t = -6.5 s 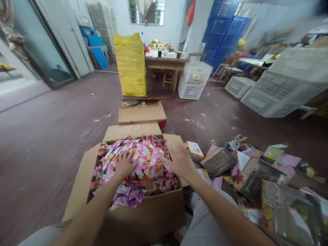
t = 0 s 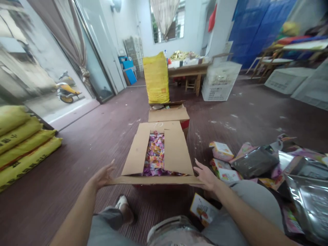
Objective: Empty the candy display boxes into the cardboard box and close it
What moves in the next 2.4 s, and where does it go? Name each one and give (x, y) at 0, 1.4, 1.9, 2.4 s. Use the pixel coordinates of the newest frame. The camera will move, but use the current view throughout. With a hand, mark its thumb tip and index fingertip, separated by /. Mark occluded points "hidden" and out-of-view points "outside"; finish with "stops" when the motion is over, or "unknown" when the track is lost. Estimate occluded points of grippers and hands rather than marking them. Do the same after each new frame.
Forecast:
cardboard box marked 70, full of candy packets: (156, 159) (159, 154) (159, 152) (157, 161)
left hand: (114, 159)/(118, 168) (144, 160)/(136, 158) (144, 163)/(135, 160) (140, 162)/(135, 156)

